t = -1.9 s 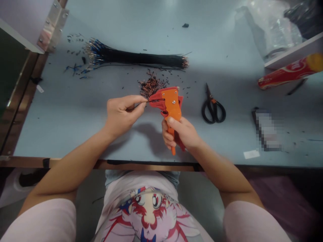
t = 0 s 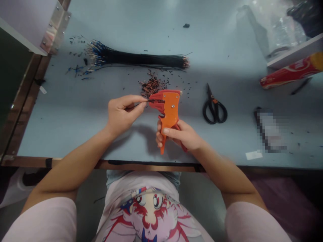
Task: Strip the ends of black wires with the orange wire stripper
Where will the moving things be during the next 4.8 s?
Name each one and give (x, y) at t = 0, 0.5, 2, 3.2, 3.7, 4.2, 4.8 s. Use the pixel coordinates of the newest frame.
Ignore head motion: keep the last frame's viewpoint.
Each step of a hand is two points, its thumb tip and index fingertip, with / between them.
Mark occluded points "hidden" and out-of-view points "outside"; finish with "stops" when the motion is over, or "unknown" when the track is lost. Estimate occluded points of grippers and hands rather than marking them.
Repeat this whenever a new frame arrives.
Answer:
orange wire stripper: (171, 112) (170, 113) (178, 103) (169, 112) stops
short black wire: (144, 101) (143, 102) (137, 94) (144, 103) stops
left hand: (144, 103)/(147, 103) (143, 103)/(147, 103) (138, 96)/(138, 96) (144, 104)/(147, 103) stops
right hand: (162, 131)/(160, 129) (161, 128)/(164, 133) (174, 111)/(168, 117) (162, 127)/(158, 130) (162, 126)/(158, 131) (163, 128)/(157, 130) (164, 129)/(157, 133)

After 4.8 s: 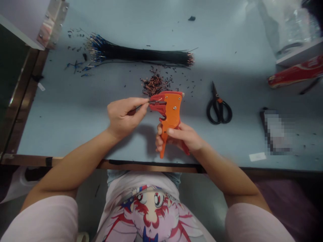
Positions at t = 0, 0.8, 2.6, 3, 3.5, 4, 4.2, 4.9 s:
orange wire stripper: (173, 114) (172, 114) (177, 106) (176, 107) (176, 109) (174, 113) (173, 113) (176, 116)
short black wire: (146, 103) (145, 105) (142, 95) (144, 97) (148, 104) (157, 112) (157, 113) (160, 117)
left hand: (147, 104)/(148, 102) (147, 105)/(149, 104) (142, 97)/(145, 97) (145, 99)/(143, 100) (146, 105)/(146, 104) (161, 113)/(159, 114) (161, 112)/(157, 117) (166, 119)/(167, 116)
right hand: (167, 131)/(160, 134) (168, 130)/(161, 135) (172, 117)/(166, 118) (169, 124)/(164, 122) (168, 127)/(163, 124) (172, 129)/(163, 127) (171, 129)/(162, 126) (175, 128)/(169, 135)

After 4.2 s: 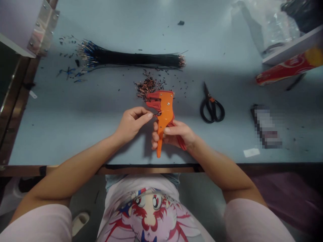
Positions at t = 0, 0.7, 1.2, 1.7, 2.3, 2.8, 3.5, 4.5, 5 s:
orange wire stripper: (166, 114) (168, 117) (168, 117) (169, 115) (177, 103) (173, 106) (171, 105) (170, 105) (167, 110)
short black wire: (151, 115) (153, 119) (153, 119) (153, 118) (136, 101) (121, 90) (120, 91) (132, 95) (132, 98)
left hand: (154, 114)/(151, 119) (159, 120)/(161, 118) (159, 122)/(160, 119) (159, 120)/(160, 117) (138, 102)/(140, 100) (127, 89)/(124, 92) (123, 93)/(126, 95) (134, 92)/(135, 101) (135, 98)/(136, 99)
right hand: (165, 131)/(156, 128) (168, 129)/(163, 136) (168, 128)/(164, 137) (166, 123)/(166, 135) (173, 104)/(168, 116) (171, 113)/(162, 120) (169, 107)/(161, 117) (168, 107)/(160, 115) (161, 126)/(157, 124)

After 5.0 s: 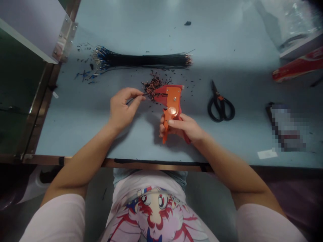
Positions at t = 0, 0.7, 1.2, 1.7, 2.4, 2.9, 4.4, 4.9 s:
orange wire stripper: (173, 107) (171, 110) (171, 111) (171, 111) (196, 94) (171, 109) (171, 112) (186, 98)
short black wire: (139, 96) (145, 100) (145, 101) (145, 103) (130, 89) (143, 98) (145, 104) (135, 91)
left hand: (142, 96)/(143, 97) (146, 100)/(146, 101) (147, 103)/(149, 103) (147, 105)/(148, 105) (134, 91)/(134, 92) (144, 99)/(146, 100) (148, 105)/(148, 107) (133, 91)/(134, 91)
right hand: (167, 122)/(162, 121) (164, 126)/(160, 125) (164, 124)/(163, 129) (162, 126)/(168, 135) (186, 97)/(183, 110) (167, 122)/(162, 124) (163, 124)/(170, 136) (181, 105)/(178, 114)

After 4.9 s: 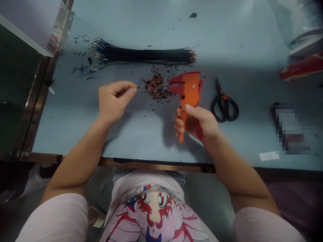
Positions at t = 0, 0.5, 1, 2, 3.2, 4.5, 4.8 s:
orange wire stripper: (191, 97) (175, 108) (174, 109) (172, 110) (173, 111) (175, 107) (178, 104)
short black wire: (135, 87) (146, 98) (148, 100) (146, 100) (147, 102) (147, 99) (137, 87)
left hand: (133, 87)/(134, 88) (147, 98)/(148, 98) (148, 102)/(150, 101) (146, 101)/(146, 103) (147, 103)/(146, 106) (146, 99)/(147, 101) (136, 88)/(135, 89)
right hand: (186, 104)/(181, 113) (170, 124)/(165, 127) (168, 124)/(164, 127) (167, 127)/(162, 129) (168, 126)/(165, 133) (172, 114)/(173, 127) (178, 111)/(172, 119)

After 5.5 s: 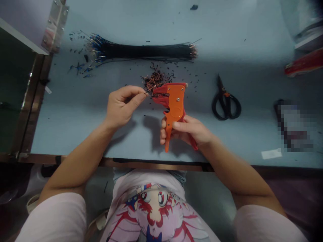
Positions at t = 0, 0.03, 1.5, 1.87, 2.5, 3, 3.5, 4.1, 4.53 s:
orange wire stripper: (176, 107) (176, 107) (174, 110) (173, 111) (197, 93) (176, 104) (175, 110) stops
short black wire: (146, 92) (146, 92) (148, 101) (147, 102) (131, 84) (143, 94) (157, 110) (158, 113) (157, 114)
left hand: (146, 93)/(146, 96) (147, 93)/(146, 97) (146, 103)/(148, 103) (146, 103)/(147, 107) (134, 88)/(137, 92) (148, 94)/(146, 94) (163, 112)/(162, 112) (165, 115)/(164, 114) (165, 116)/(163, 114)
right hand: (173, 124)/(164, 126) (173, 125)/(164, 127) (167, 129)/(162, 131) (164, 126)/(166, 135) (187, 97)/(185, 111) (172, 116)/(166, 117) (173, 121)/(164, 126) (174, 119)/(170, 130) (172, 120)/(170, 132)

